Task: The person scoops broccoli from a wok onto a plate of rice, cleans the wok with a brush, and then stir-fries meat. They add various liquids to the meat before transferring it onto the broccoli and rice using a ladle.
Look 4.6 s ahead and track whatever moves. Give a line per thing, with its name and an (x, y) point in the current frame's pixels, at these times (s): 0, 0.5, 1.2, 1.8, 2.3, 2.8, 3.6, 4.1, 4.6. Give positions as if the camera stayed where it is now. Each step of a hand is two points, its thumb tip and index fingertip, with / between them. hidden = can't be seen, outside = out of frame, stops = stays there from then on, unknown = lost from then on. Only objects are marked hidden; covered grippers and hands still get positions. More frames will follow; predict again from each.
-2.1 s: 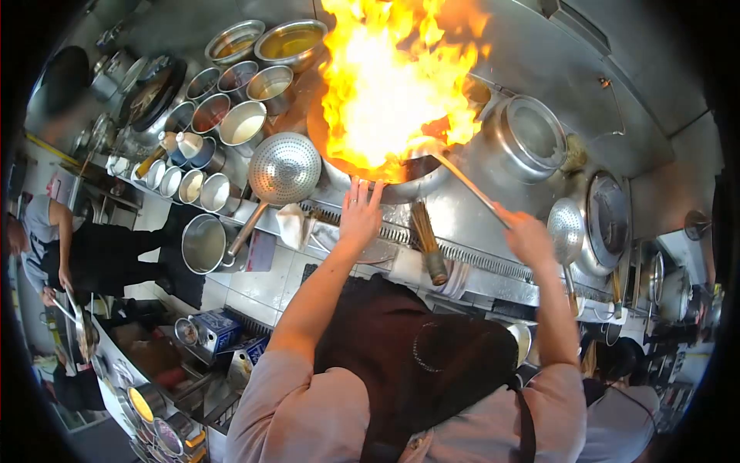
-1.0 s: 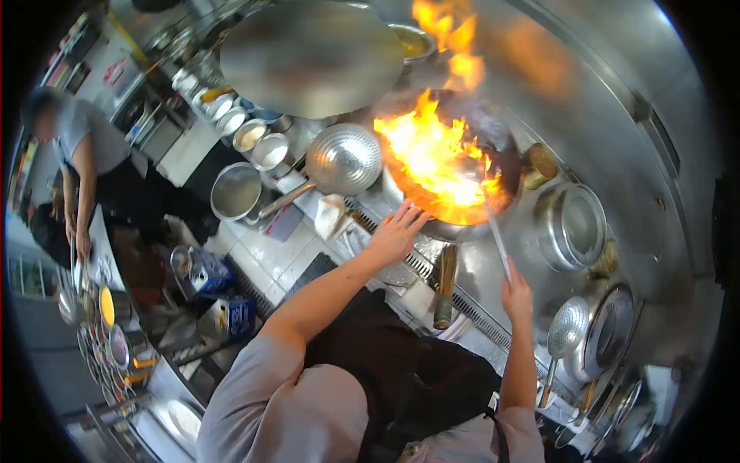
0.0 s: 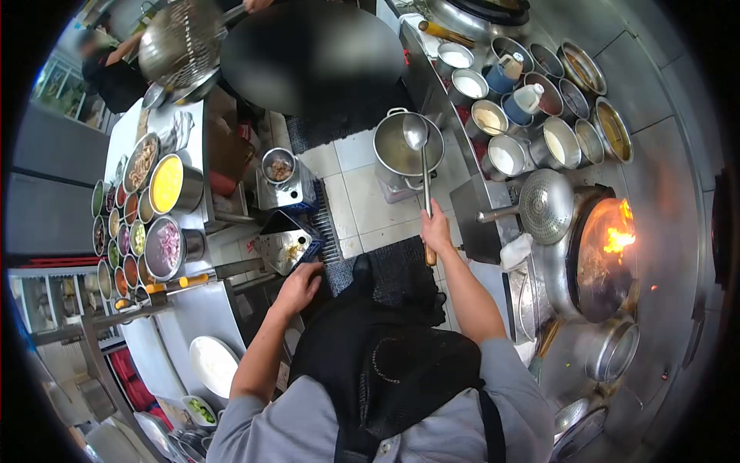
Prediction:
long steel ladle with wooden handle: (425, 179) (411, 178) (571, 248) (599, 327) (621, 253) (562, 83) (564, 74) (567, 75) (618, 166)
dark sauce bottle with wide cream top: (523, 104) (523, 104) (523, 104) (523, 104) (523, 104) (523, 104) (533, 92) (525, 88) (565, 144)
left hand: (322, 278)/(323, 264) (308, 270)/(310, 257) (441, 273)/(451, 259) (525, 310)/(535, 303) (538, 158)/(545, 141) (524, 120)/(514, 80) (545, 104)/(527, 71) (544, 105)/(517, 65) (580, 163)/(569, 120)
right hand: (423, 209)/(431, 197) (410, 201)/(413, 196) (574, 294)/(568, 282) (576, 359)/(590, 349) (590, 307)/(605, 295) (569, 108)/(568, 103) (572, 97)/(571, 93) (574, 100)/(574, 94) (614, 218)/(614, 202)

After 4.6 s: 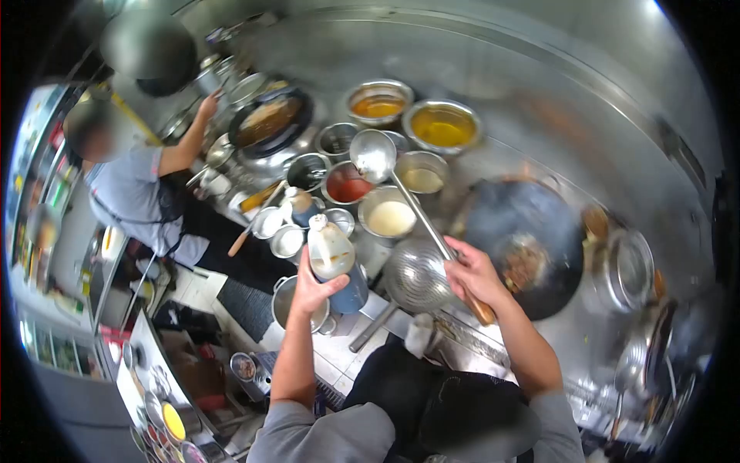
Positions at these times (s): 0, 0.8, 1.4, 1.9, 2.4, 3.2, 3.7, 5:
long steel ladle with wooden handle: (414, 208) (574, 321) (376, 156) (340, 156) (346, 153) (522, 246) (544, 315) (524, 288)
dark sauce bottle with wide cream top: (335, 264) (456, 270) (328, 210) (326, 217) stops
dark sauce bottle with white cap: (304, 208) (304, 208) (304, 208) (304, 208) (304, 208) (282, 197) (424, 247) (249, 210)
left hand: (348, 276)/(326, 238) (472, 280)/(462, 242) (339, 215)/(309, 195) (303, 223)/(275, 214) (309, 213)/(279, 198) (297, 193)/(271, 187) (435, 257)/(435, 218) (264, 204)/(229, 201)
right hand: (446, 263)/(445, 239) (569, 377)/(579, 355) (392, 193)/(401, 174) (347, 174)/(356, 160) (348, 167)/(358, 158) (517, 306)/(531, 285) (532, 370)/(544, 351) (534, 340)/(537, 316)

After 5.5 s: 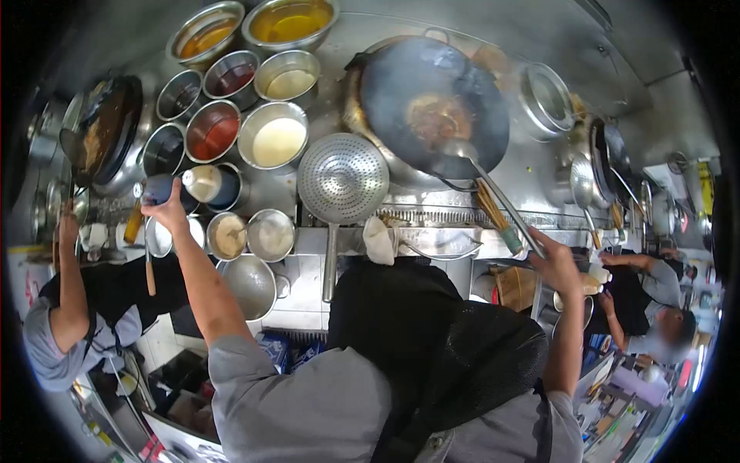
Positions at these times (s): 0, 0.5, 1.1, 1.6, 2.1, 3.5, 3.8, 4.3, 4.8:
long steel ladle with wooden handle: (497, 194) (480, 147) (524, 164) (486, 214) (240, 415) (189, 380) (190, 373) stops
small steel seasoning spoon: (243, 229) (243, 229) (243, 229) (243, 229) (236, 230) (291, 212) (306, 200) (287, 214) (308, 200)
left hand: (177, 176)/(149, 192) (175, 244)/(153, 254) (302, 299)/(273, 301) (514, 248)/(488, 204) (209, 433)/(224, 430) (158, 396)/(177, 392) (158, 387)/(178, 385) stops
right hand: (534, 253)/(535, 225) (491, 196)/(494, 178) (539, 208)/(539, 189) (610, 295)/(523, 265) (233, 219)/(236, 215) (288, 202)/(288, 206) (304, 191)/(301, 194) (280, 211)/(281, 214) (305, 194)/(302, 198)

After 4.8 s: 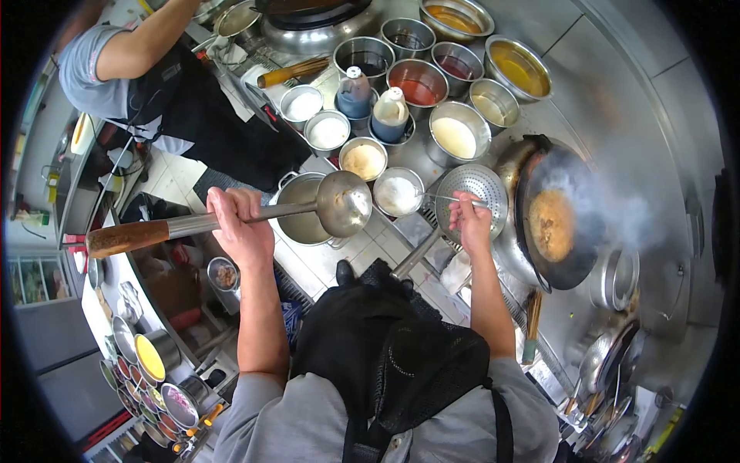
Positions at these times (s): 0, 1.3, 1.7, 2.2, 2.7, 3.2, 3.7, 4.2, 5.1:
long steel ladle with wooden handle: (264, 213) (200, 212) (199, 178) (252, 190) (583, 321) (582, 277) (583, 278) (590, 264) (576, 230)
small steel seasoning spoon: (439, 197) (353, 143) (394, 139) (363, 194) (375, 166) stops
left hand: (212, 190)/(232, 210) (158, 204)/(174, 214) (168, 161)/(183, 171) (225, 159)/(232, 173) (574, 269)/(596, 261) (498, 300)/(504, 288) (505, 301)/(506, 292) (495, 298)/(493, 290) (450, 145)/(452, 131)
right hand: (464, 191)/(454, 191) (346, 131)/(344, 135) (397, 130)/(390, 131) (392, 222)/(382, 213) (593, 310)/(588, 298) (568, 321)/(574, 308) (569, 316)/(579, 302) (573, 304)/(585, 287) (565, 289)/(572, 268)

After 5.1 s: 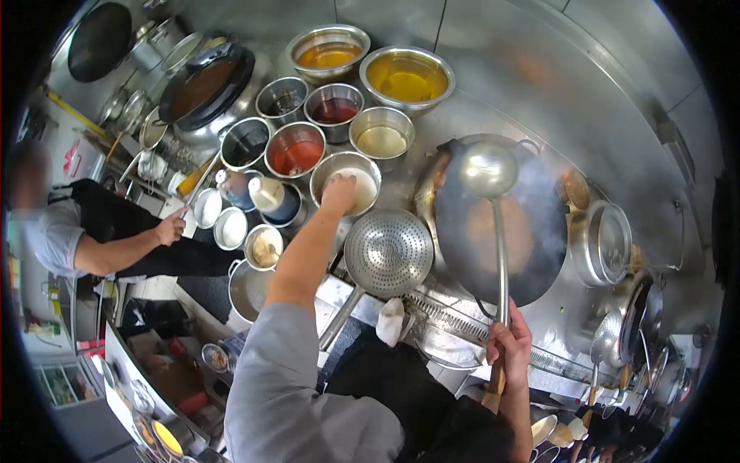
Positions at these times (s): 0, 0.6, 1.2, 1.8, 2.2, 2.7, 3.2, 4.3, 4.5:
long steel ladle with wooden handle: (499, 249) (456, 241) (477, 267) (461, 245) (467, 254) (529, 289) (533, 292) (535, 296) (560, 308)
folded white cloth: (392, 321) (392, 321) (392, 321) (392, 321) (392, 321) (392, 321) (401, 314) (479, 304) (477, 307)
left hand: (352, 196)/(351, 179) (364, 180)/(360, 177) (429, 172)/(424, 167) (353, 190)/(352, 183) (394, 171)/(389, 166) (376, 246)/(375, 233) (408, 320)/(397, 304) (488, 289)/(489, 286) (490, 309)/(490, 306)
right hand: (498, 325)/(506, 295) (468, 317)/(473, 284) (491, 332)/(488, 297) (474, 319)/(476, 287) (478, 326)/(478, 293) (519, 351)/(531, 322) (543, 327)/(538, 304) (551, 354)/(554, 334) (547, 373)/(562, 351)

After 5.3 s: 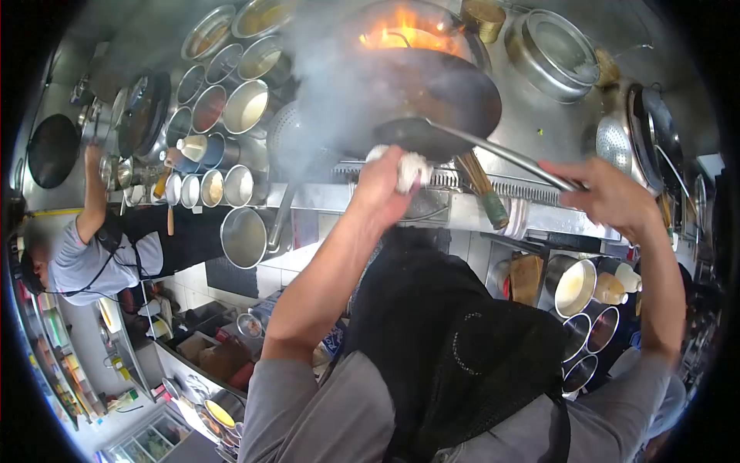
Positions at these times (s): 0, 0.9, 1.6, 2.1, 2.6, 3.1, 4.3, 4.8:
long steel ladle with wooden handle: (486, 146) (451, 117) (438, 94) (503, 99) (481, 129) (472, 159) (324, 9) (329, 16)
large black wok: (410, 104) (397, 84) (400, 66) (402, 67) (394, 75) (396, 102) (400, 64) (396, 62)
folded white cloth: (404, 169) (400, 184) (399, 138) (402, 138) (399, 163) (393, 219) (397, 134) (395, 133)
left hand: (404, 148)/(409, 147) (408, 174)/(407, 165) (403, 123)/(406, 123) (413, 123)/(414, 123) (404, 152)/(405, 152) (401, 203)/(401, 199) (411, 122)/(400, 132) (407, 120)/(404, 127)
right hand: (571, 204)/(548, 166) (493, 207)/(494, 177) (464, 124)/(461, 101) (541, 170)/(539, 139) (539, 215)/(538, 188) (539, 215)/(526, 180) (374, 42)/(364, 21) (376, 54)/(377, 34)

